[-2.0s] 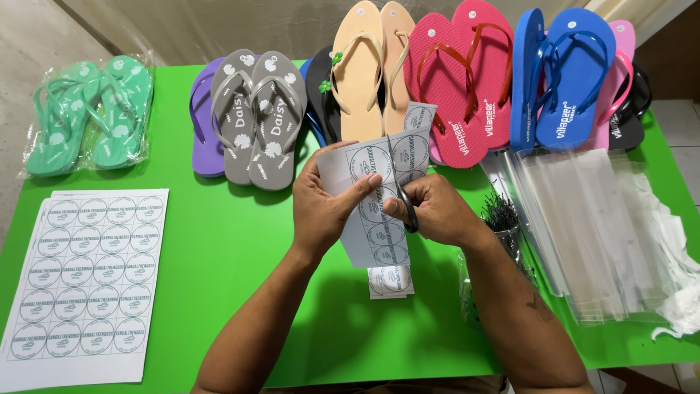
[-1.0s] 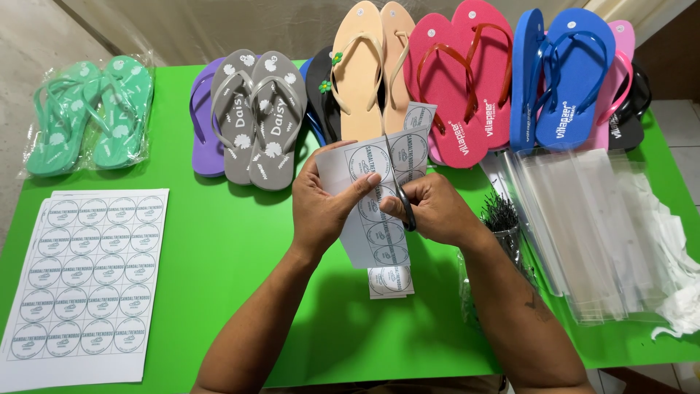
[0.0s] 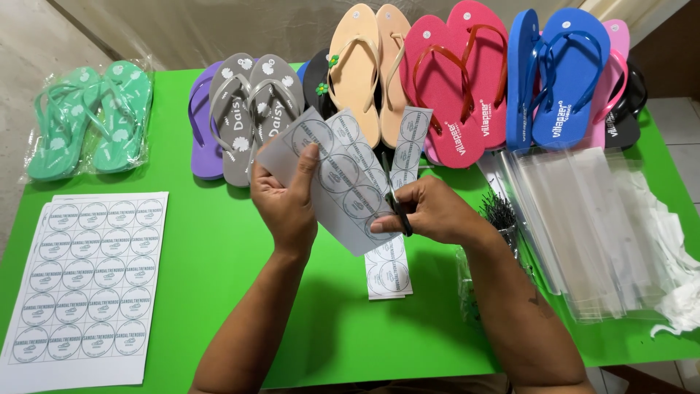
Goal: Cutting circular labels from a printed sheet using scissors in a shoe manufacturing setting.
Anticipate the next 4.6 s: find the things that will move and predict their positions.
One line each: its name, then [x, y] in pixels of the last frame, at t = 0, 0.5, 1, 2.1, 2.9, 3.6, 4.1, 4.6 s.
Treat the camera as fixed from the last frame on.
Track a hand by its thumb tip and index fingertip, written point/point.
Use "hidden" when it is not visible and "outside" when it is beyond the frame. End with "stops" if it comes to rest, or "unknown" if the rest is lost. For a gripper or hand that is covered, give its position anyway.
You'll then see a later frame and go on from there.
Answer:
black-handled scissors: [395, 201] [509, 127] [470, 158] [424, 166] [378, 221] [377, 218] stops
printed label sheet with wide blank margin: [331, 181] [393, 163] [397, 199] [361, 165] [337, 143] [342, 148] stops
left hand: [312, 145]/[291, 136] [335, 165]/[311, 127] [377, 207]/[351, 158] [366, 179]/[351, 148] [337, 155]/[321, 135] [345, 160]/[328, 139] [343, 160]/[326, 141] [340, 157]/[322, 140]
right hand: [373, 228]/[404, 226] [458, 133]/[463, 136] [428, 189]/[441, 182] [385, 191]/[395, 190] [356, 236]/[387, 248] [356, 233]/[396, 246] [355, 230]/[393, 247] [356, 227]/[386, 249]

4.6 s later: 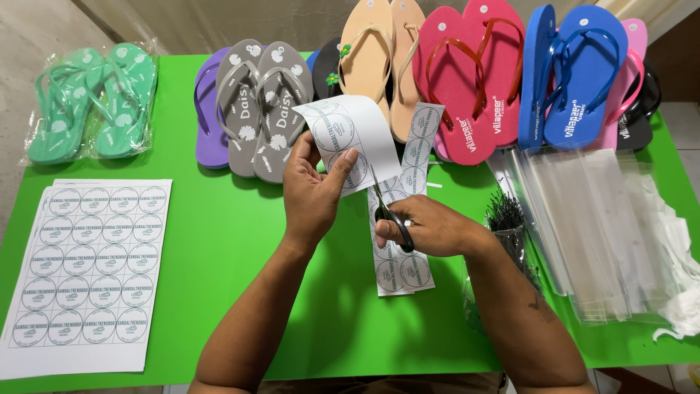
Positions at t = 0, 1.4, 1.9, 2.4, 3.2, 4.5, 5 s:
left hand: [352, 149]/[333, 131] [347, 146]/[328, 130] [346, 145]/[327, 128] [347, 145]/[328, 126] [360, 152]/[340, 128] stops

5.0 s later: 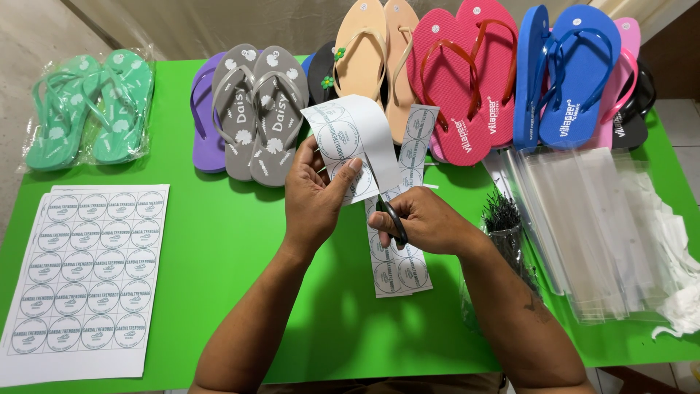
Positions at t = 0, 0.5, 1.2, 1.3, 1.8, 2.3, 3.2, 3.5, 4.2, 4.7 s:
left hand: [358, 158]/[338, 131] [358, 156]/[338, 130] [349, 150]/[328, 131] [354, 155]/[333, 133] [355, 156]/[334, 134] [355, 156]/[334, 134] [359, 161]/[338, 135] [367, 167]/[348, 140] stops

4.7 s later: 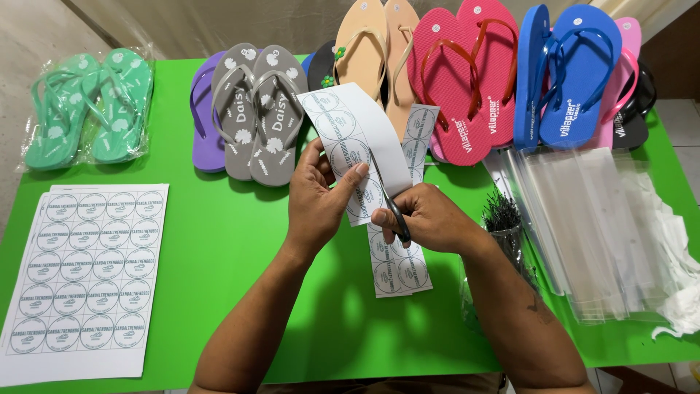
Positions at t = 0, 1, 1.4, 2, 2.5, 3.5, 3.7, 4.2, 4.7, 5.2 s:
printed label sheet with wide blank margin: [357, 148] [346, 132] [354, 142] [354, 147] [355, 146] [351, 148] [352, 147] [346, 142] [356, 154] [358, 153]
left hand: [364, 165]/[346, 139] [350, 150]/[331, 130] [361, 160]/[339, 132] [364, 162]/[340, 132] [364, 162]/[338, 133] [362, 161]/[338, 132] [362, 160]/[338, 133] [349, 151]/[329, 131] [361, 160]/[339, 135] [363, 162]/[343, 137]
right hand: [369, 213]/[388, 241] [366, 224]/[386, 241] [370, 223]/[384, 242] [370, 220]/[382, 240] [367, 218]/[384, 240] [367, 218]/[384, 240] [367, 218]/[383, 239] [364, 223]/[384, 242] [371, 218]/[400, 238] [372, 217]/[403, 237]

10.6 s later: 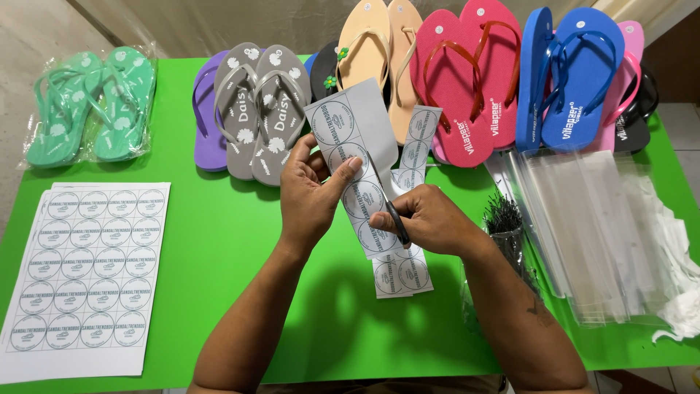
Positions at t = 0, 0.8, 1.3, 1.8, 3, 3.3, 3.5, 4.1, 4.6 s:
printed label sheet with wide blank margin: [358, 165] [355, 170] [367, 175] [366, 175] [365, 177] [365, 177] [365, 176] [358, 180] [368, 185]
left hand: [360, 159]/[339, 135] [351, 150]/[327, 124] [364, 161]/[342, 131] [362, 160]/[340, 130] [362, 159]/[339, 131] [361, 160]/[338, 132] [361, 160]/[338, 132] [348, 151]/[331, 131] [363, 162]/[343, 136]

